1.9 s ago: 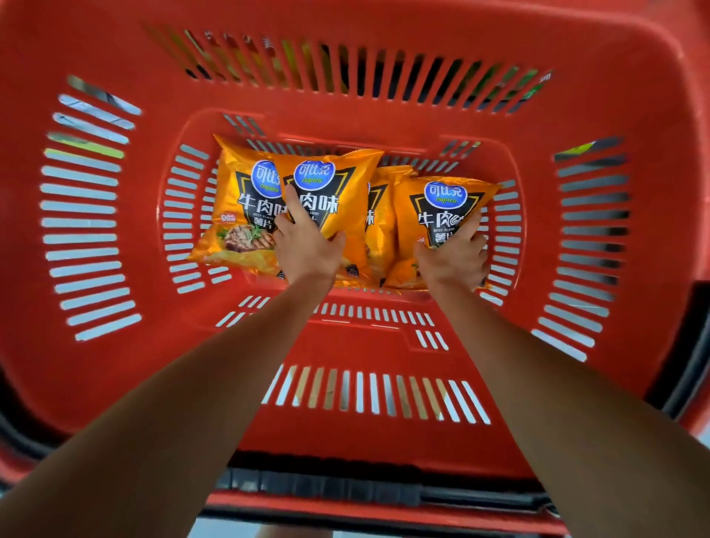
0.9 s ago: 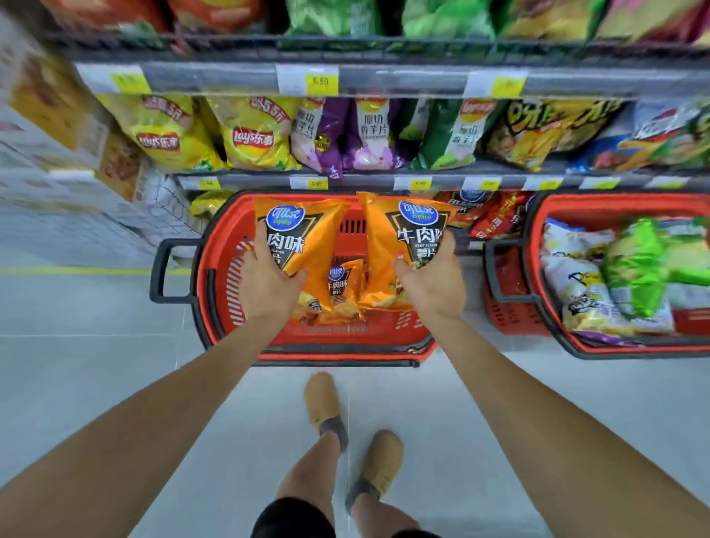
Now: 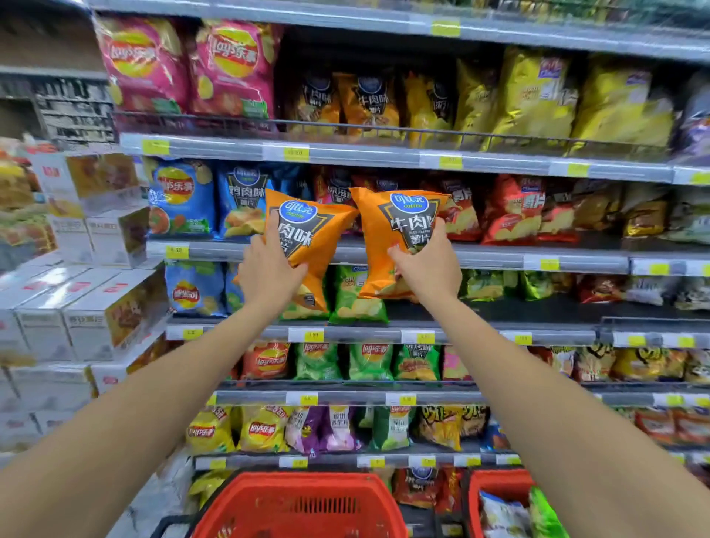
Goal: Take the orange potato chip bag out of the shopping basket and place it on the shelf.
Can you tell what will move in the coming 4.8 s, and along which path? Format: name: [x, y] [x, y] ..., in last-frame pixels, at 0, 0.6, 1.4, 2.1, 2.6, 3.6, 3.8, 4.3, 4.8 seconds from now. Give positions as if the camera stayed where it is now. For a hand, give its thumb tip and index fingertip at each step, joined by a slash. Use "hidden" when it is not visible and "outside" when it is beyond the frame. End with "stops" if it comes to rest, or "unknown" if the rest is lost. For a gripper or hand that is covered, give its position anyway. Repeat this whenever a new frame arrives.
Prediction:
orange potato chip bag: [302, 250] [313, 103] [321, 85] [319, 88] [311, 91] stops
orange potato chip bag: [397, 242] [396, 110] [377, 92] stops
left hand: [305, 261]/[271, 208] [316, 112]/[278, 69] [323, 87]/[290, 58] [340, 105]/[306, 85] [348, 244]/[336, 230] outside/[259, 526] outside outside outside
right hand: [391, 242]/[432, 221] [389, 106]/[427, 94] [370, 82]/[402, 74] [371, 102]/[394, 92] [371, 221]/[372, 214] [321, 518]/[330, 515] outside outside outside

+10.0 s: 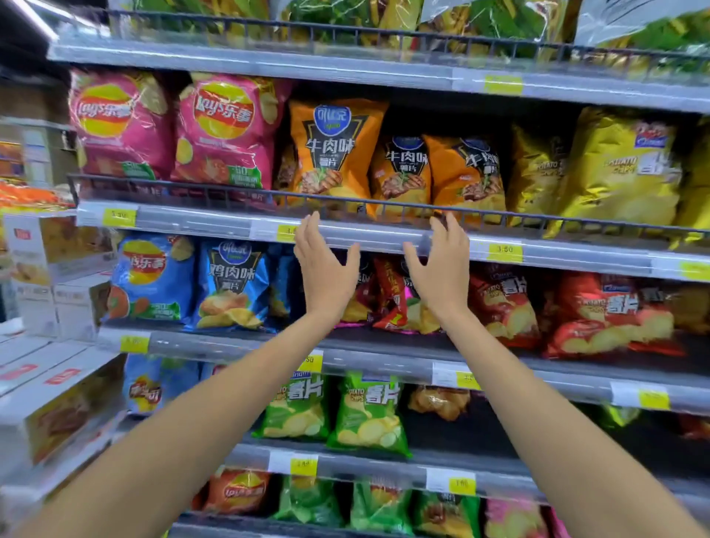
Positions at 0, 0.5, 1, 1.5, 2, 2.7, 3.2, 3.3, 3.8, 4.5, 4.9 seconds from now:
orange potato chip bag: hidden outside outside outside outside outside outside outside outside [322, 368] [375, 255]
orange potato chip bag: hidden outside outside outside outside outside outside outside outside [429, 408] [477, 288]
left hand: [354, 241]/[314, 213] [330, 443]/[308, 403] outside outside outside outside outside outside outside [337, 395]/[284, 356] [392, 270]/[338, 240]
right hand: [407, 241]/[433, 218] [351, 427]/[359, 403] outside outside outside outside outside outside outside [427, 431]/[471, 380] [472, 301]/[529, 257]

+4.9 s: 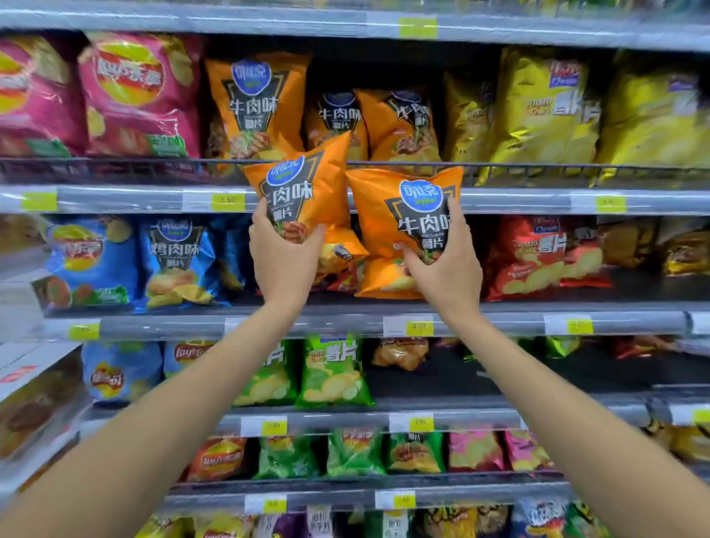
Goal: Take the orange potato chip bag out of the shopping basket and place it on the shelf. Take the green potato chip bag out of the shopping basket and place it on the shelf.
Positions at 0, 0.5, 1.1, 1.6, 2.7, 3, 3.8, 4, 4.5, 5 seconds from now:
orange potato chip bag: [305, 207] [327, 128] [347, 99] [349, 104] [358, 125] [358, 125] hidden hidden hidden hidden
orange potato chip bag: [406, 231] [434, 126] [435, 102] [431, 107] [430, 124] [430, 124] hidden hidden hidden hidden
left hand: [322, 221]/[268, 196] [338, 120]/[297, 85] [365, 101]/[329, 63] [372, 110]/[328, 71] [425, 227]/[382, 197] [521, 360]/[486, 332] outside outside outside outside
right hand: [403, 244]/[453, 196] [435, 128]/[481, 80] [432, 97]/[470, 52] [415, 111]/[460, 70] [491, 210]/[508, 184] [566, 368]/[564, 349] outside outside outside outside

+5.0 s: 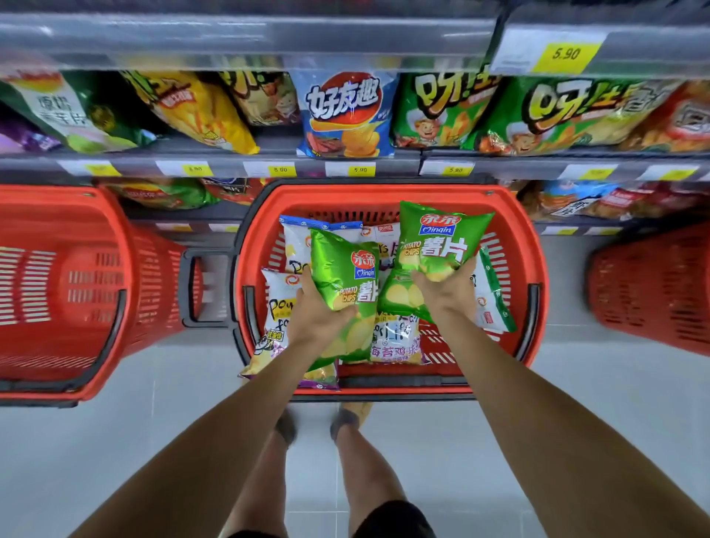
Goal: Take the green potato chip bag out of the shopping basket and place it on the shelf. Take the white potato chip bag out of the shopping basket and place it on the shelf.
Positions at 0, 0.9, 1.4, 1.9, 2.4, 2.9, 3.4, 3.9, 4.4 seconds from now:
green potato chip bag: [343, 294] [155, 127] hidden hidden hidden hidden hidden hidden hidden
green potato chip bag: [430, 257] [634, 30] hidden hidden hidden hidden hidden hidden hidden
left hand: [358, 306]/[311, 266] [172, 226]/outside unknown
right hand: [415, 268]/[474, 258] [545, 179]/outside unknown

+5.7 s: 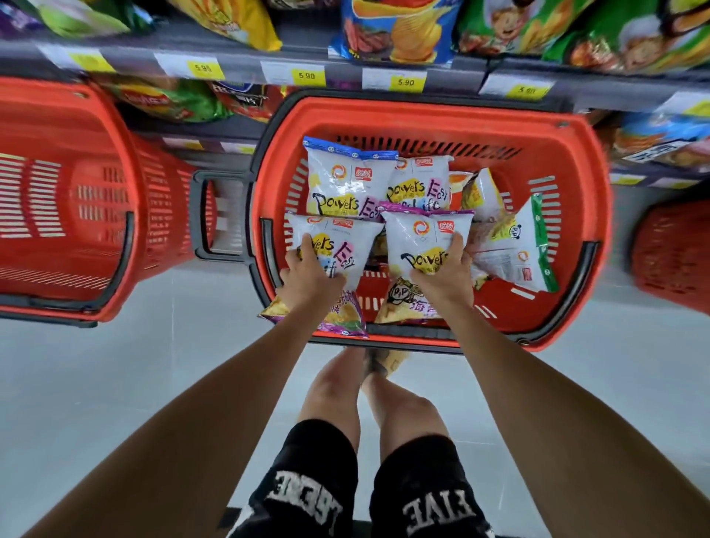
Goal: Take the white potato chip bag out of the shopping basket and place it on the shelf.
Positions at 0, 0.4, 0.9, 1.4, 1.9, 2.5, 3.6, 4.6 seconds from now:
white potato chip bag: [325, 272] [325, 288] [469, 367] hidden hidden hidden hidden hidden
white potato chip bag: [422, 264] [453, 286] outside hidden hidden hidden hidden hidden
left hand: [342, 274]/[303, 234] [346, 297]/[289, 245] [549, 436]/[403, 313] unknown
right hand: [413, 271]/[457, 232] [441, 294]/[505, 239] outside unknown

